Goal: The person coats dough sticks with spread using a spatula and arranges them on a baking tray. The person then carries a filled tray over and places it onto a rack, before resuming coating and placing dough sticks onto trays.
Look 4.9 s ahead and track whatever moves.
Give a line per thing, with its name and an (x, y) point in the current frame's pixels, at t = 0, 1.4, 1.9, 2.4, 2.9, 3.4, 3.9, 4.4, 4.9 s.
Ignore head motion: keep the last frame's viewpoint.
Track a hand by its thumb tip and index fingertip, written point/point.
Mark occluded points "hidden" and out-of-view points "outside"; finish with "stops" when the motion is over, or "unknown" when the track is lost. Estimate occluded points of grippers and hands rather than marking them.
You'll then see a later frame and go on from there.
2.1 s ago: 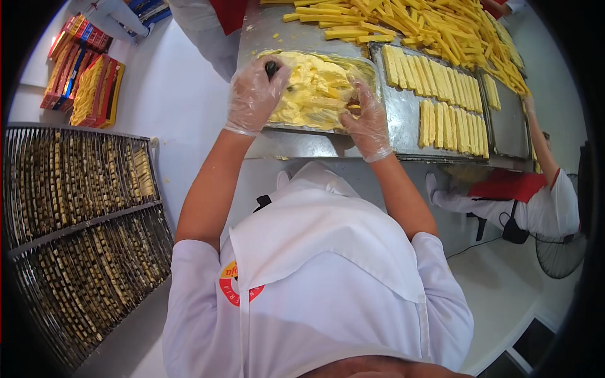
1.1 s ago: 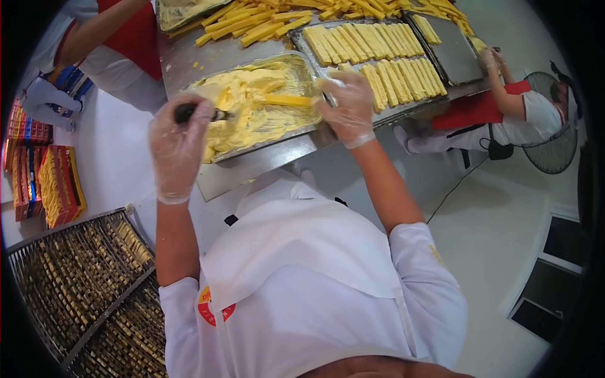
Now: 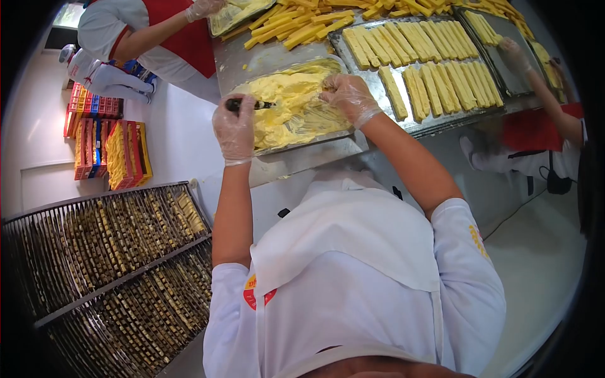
black-handled spatula: (253, 105) (260, 102) (242, 111) (236, 117) (205, 129) (231, 112) (234, 105) (242, 100) (244, 84)
yellow dough stick: (302, 97) (307, 100) (394, 90) (403, 92) (400, 93) stops
yellow dough stick: hidden hidden hidden hidden hidden (305, 34) (294, 90) (292, 101) (299, 96)
left hand: (253, 95)/(246, 97) (260, 97)/(255, 97) (239, 103)/(236, 100) (234, 110)/(230, 108) (201, 125)/(196, 127) (241, 107)/(234, 108) (243, 103)/(239, 102) (236, 89)/(237, 88) (253, 81)/(247, 77)
right hand: (321, 96)/(325, 86) (321, 110)/(316, 98) (394, 116)/(402, 111) (403, 122)/(412, 115) (323, 26)/(318, 17) (311, 15)/(305, 7) (320, 87)/(316, 74) (317, 99)/(317, 93) (309, 101)/(310, 93)

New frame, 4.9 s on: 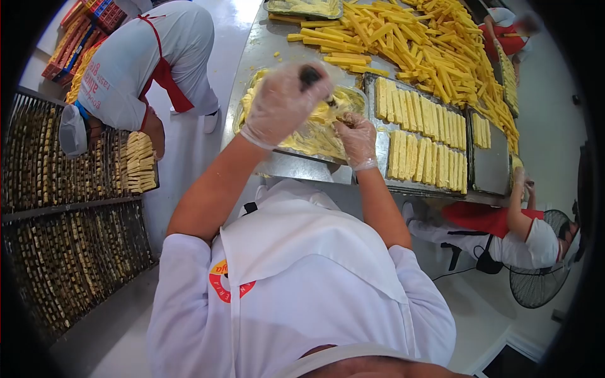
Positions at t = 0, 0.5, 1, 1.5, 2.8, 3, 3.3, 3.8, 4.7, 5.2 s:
black-handled spatula: (317, 83) (316, 89) (309, 93) (283, 81) (273, 84) (276, 86) (269, 72) (247, 89) (291, 100) (316, 101)
yellow dough stick: (323, 114) (329, 114) (325, 115) (315, 117) (383, 141) (388, 148) (393, 151) stops
yellow dough stick: hidden hidden hidden hidden hidden hidden (366, 60) (356, 51) (354, 129) (337, 124)
left hand: (329, 87)/(322, 78) (326, 98)/(319, 89) (315, 95)/(310, 88) (294, 82)/(287, 78) (278, 75)/(273, 73) (280, 78)/(275, 75) (270, 63)/(264, 60) (245, 85)/(238, 80) (300, 95)/(294, 91) (323, 99)/(316, 90)
right hand: (333, 124)/(335, 117) (336, 124)/(342, 105) (340, 126)/(346, 107) (335, 130)/(339, 114) (382, 167)/(388, 165) (385, 171)/(393, 170) (404, 162)/(409, 160) (328, 60)/(322, 58) (356, 130)/(358, 120) (340, 124)/(344, 119)

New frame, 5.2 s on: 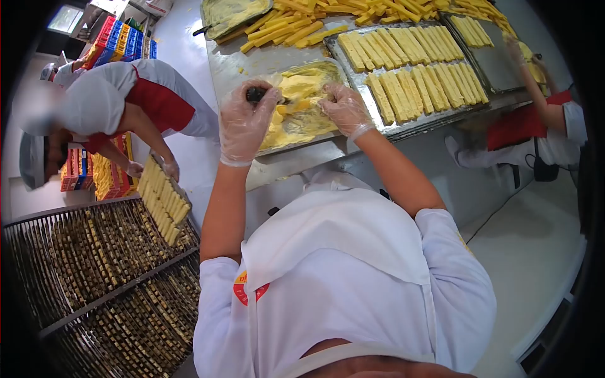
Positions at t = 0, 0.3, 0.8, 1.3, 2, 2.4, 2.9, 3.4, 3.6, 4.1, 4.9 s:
black-handled spatula: (271, 97) (245, 107) (250, 102) (249, 103) (251, 101) (246, 104) (247, 106) (267, 145) (289, 150) stops
yellow dough stick: (299, 106) (295, 105) (297, 102) (297, 98) (297, 102) (298, 111) (368, 113) hidden hidden hidden hidden
left hand: (275, 92)/(266, 88) (245, 99)/(237, 97) (240, 92)/(239, 91) (242, 92)/(238, 94) (253, 92)/(246, 93) (245, 92)/(242, 93) (244, 101)/(241, 99) (275, 144)/(276, 134) (298, 163)/(302, 145) (380, 156)/(373, 149) (380, 133)/(362, 126)
right hand: (318, 101)/(322, 93) (317, 101)/(317, 97) (319, 102)/(314, 78) (317, 101)/(317, 89) (321, 102)/(313, 70) (325, 118)/(316, 99) (386, 131)/(393, 127) (404, 125)/(406, 122) (442, 129)/(443, 124) (457, 133)/(456, 127) (471, 117)/(471, 114)

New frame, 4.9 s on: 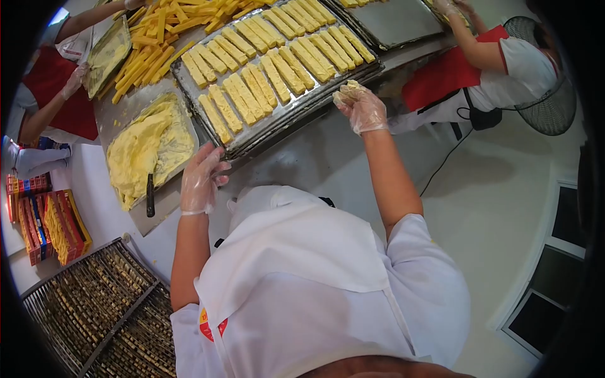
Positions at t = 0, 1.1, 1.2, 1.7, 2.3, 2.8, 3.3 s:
metal baking tray of coated sticks: (269, 61) (266, 49) (263, 45) (263, 44) (256, 46) (264, 49) (259, 52)
left hand: (216, 152)/(211, 146) (227, 150)/(221, 141) (227, 148)/(220, 139) (229, 151)/(217, 140) (143, 77)/(145, 71) (174, 61)/(178, 65) (164, 64)/(167, 64)
right hand: (350, 86)/(350, 83) (321, 76)/(313, 80) (316, 73)/(310, 78) (318, 79)/(310, 85) (338, 85)/(326, 85) (327, 84)/(310, 83) (309, 74)/(310, 63)

